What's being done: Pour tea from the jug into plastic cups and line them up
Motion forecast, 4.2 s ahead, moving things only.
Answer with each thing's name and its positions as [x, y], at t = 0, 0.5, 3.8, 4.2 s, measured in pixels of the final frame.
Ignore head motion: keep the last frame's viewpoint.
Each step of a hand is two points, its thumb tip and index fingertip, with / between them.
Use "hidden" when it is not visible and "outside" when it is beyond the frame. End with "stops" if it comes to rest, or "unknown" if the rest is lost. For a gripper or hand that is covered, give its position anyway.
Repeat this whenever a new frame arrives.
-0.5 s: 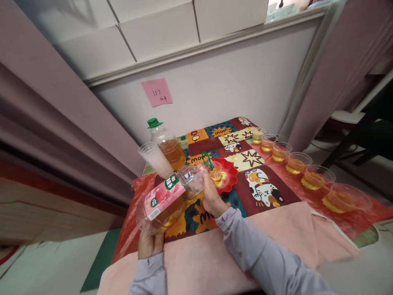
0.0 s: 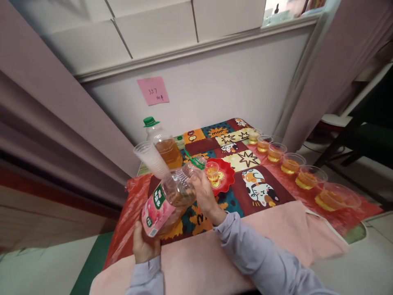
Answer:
pink-labeled tea jug: [169, 199] [152, 212] [153, 208] [156, 204]
clear plastic cup: hidden hidden [176, 180] [211, 172]
left hand: [133, 219]/[148, 208] [129, 224]/[138, 212] [129, 224]/[137, 217] [130, 223]/[139, 214]
right hand: [192, 173]/[189, 171] [144, 204]/[153, 185] [173, 192]/[174, 174] [209, 174]/[210, 158]

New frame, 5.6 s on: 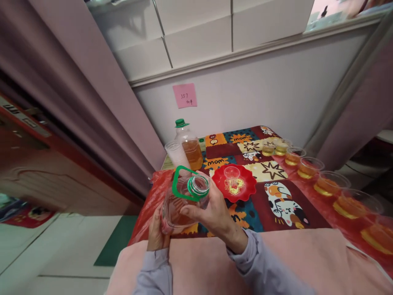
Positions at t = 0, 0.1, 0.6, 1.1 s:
pink-labeled tea jug: [183, 202] [185, 202] [193, 194] [194, 193]
left hand: [157, 209]/[165, 200] [156, 208]/[166, 199] [173, 203]/[173, 197] [174, 204]/[175, 197]
right hand: [179, 212]/[192, 172] [183, 207]/[194, 174] [212, 179]/[215, 163] [213, 179]/[213, 168]

